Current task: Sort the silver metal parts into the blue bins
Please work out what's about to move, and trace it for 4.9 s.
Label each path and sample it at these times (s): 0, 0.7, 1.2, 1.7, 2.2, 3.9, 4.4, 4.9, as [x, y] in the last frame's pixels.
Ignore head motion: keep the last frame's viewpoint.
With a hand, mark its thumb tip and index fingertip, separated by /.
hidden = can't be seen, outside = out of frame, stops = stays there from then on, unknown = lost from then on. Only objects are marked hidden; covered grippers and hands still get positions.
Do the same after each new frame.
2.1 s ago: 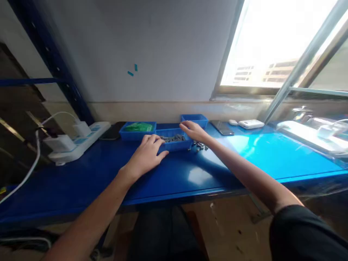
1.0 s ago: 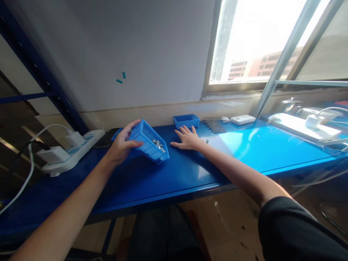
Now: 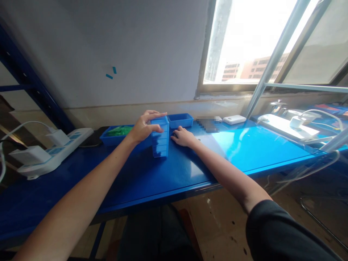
blue plastic bin: [160, 136] [159, 136] [152, 119] [153, 115] [160, 120] [160, 126] stops
bunch of green plastic bags: [120, 131] [120, 131] [120, 131] [120, 131] [120, 131] [120, 131] [128, 127] [134, 124]
left hand: [162, 128]/[166, 115] [167, 129]/[174, 118] [154, 109]/[159, 97] [151, 112]/[152, 104] [150, 121]/[150, 118] [151, 113]/[148, 109] unknown
right hand: [171, 137]/[173, 135] [174, 135]/[174, 134] [183, 122]/[182, 124] [178, 124]/[181, 121] [182, 125]/[186, 122] [181, 129]/[183, 122] stops

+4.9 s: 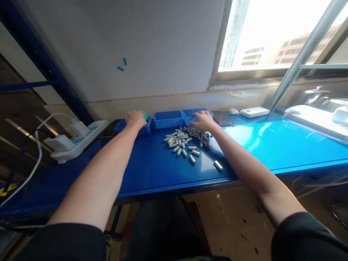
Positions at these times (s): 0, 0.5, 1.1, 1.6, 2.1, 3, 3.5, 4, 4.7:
bunch of green plastic bags: [144, 116] [171, 119] [168, 131] stops
bunch of green plastic bags: hidden [132, 125] [132, 125] [136, 119] [141, 111] [147, 153] stops
left hand: [145, 126]/[142, 119] [168, 130]/[165, 116] [147, 113]/[137, 113] [148, 127]/[145, 123] [149, 118]/[147, 112] [146, 123]/[143, 122] [149, 125]/[150, 116] [153, 128]/[153, 120] [152, 128]/[154, 120]
right hand: [189, 123]/[191, 117] [189, 123]/[191, 117] [188, 123]/[191, 117] [188, 124]/[190, 118] [188, 124]/[190, 118] [176, 121]/[177, 118] [177, 124]/[177, 120] [178, 126]/[177, 123] [181, 127]/[177, 118]

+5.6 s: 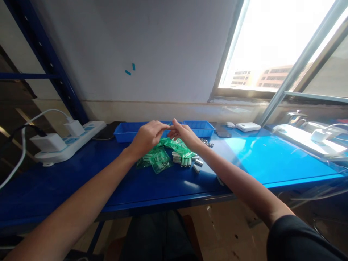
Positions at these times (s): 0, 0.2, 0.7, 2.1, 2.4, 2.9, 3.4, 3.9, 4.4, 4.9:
small green plastic bag: hidden [169, 129] [145, 110] hidden [133, 130] hidden hidden hidden hidden hidden
small green plastic bag: hidden hidden hidden hidden [161, 141] [138, 126] [132, 128] [126, 130] hidden hidden
small green plastic bag: hidden hidden hidden hidden hidden [172, 141] [172, 142] [170, 142] [147, 114] [128, 131]
left hand: [163, 130]/[168, 128] [172, 137]/[176, 136] [141, 114]/[143, 109] [156, 137]/[159, 133] [160, 142]/[162, 139] [145, 125]/[143, 122] [151, 129]/[154, 127] [159, 135]/[159, 128] [140, 119]/[150, 112] [163, 140]/[171, 133]
right hand: [171, 121]/[168, 136] [168, 127]/[172, 135] [171, 130]/[167, 120] [166, 142]/[163, 136] [167, 139]/[167, 136] [167, 144]/[168, 137] [169, 146]/[168, 138] [178, 139]/[176, 139] [169, 137]/[168, 129] [172, 143]/[172, 138]

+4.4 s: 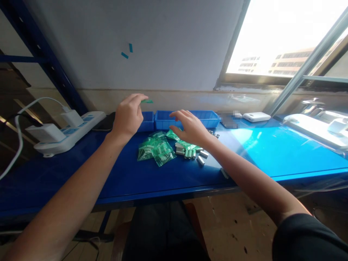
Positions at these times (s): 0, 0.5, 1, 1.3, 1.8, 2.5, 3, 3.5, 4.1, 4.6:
small green plastic bag: [147, 102] [128, 120] hidden hidden hidden hidden hidden hidden hidden hidden
small green plastic bag: hidden [174, 132] [172, 133] [174, 134] [157, 107] [141, 106] [133, 120] hidden hidden hidden
small green plastic bag: hidden hidden hidden hidden [163, 154] [163, 154] [163, 154] [162, 155] [145, 116] [143, 118]
left hand: [140, 108]/[150, 100] [166, 131]/[174, 123] [170, 136]/[174, 127] [170, 137]/[173, 125] [147, 110]/[150, 108] [146, 111]/[146, 102] [164, 141]/[159, 140] [150, 116]/[147, 114] [145, 116]/[147, 108] unknown
right hand: [171, 128]/[170, 118] [175, 134]/[174, 129] [177, 136]/[174, 135] [174, 140]/[175, 131] [169, 126]/[172, 116] [169, 129]/[168, 121] [167, 138]/[165, 128] [166, 159]/[156, 147] [169, 131]/[167, 119] [168, 136]/[165, 125]

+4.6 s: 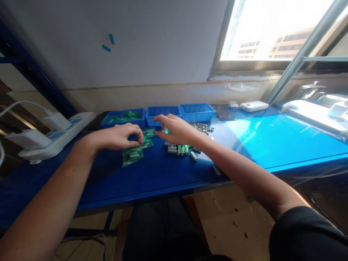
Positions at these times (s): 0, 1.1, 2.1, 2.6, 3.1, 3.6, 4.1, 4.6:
small green plastic bag: [133, 156] [130, 157] [133, 109] hidden hidden hidden hidden hidden
small green plastic bag: hidden [167, 132] [167, 132] [167, 132] [162, 127] [133, 113] [125, 113] hidden
small green plastic bag: hidden hidden hidden hidden [186, 139] [186, 130] [166, 93] [117, 113]
right hand: [157, 134]/[154, 122] [142, 167]/[133, 154] [151, 116]/[150, 112] [166, 130]/[167, 124] [168, 123]/[165, 125] [186, 134]/[183, 125] [170, 96]/[169, 94] [165, 130]/[164, 122]

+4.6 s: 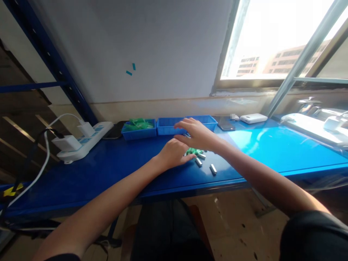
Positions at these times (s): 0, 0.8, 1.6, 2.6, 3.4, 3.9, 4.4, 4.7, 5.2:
small green plastic bag: [193, 152] [141, 124] hidden hidden hidden hidden hidden hidden hidden
silver metal cylinder: [213, 169] [201, 158] [185, 110] hidden hidden hidden hidden hidden hidden
silver metal cylinder: hidden hidden hidden hidden hidden [176, 153] [174, 148] [181, 102] hidden
left hand: [193, 154]/[192, 147] [181, 131]/[185, 128] [180, 150]/[180, 148] [168, 133]/[167, 132] [166, 136]/[165, 136] [173, 152]/[174, 152] [167, 146]/[168, 146] [176, 153]/[180, 149] [175, 146]/[177, 145]
right hand: [175, 138]/[174, 131] [203, 159]/[197, 158] [186, 112]/[186, 110] [171, 131]/[168, 130] [168, 136]/[167, 134] [174, 134]/[172, 133] [173, 147]/[173, 149] [181, 107]/[181, 106] [179, 127]/[182, 127]

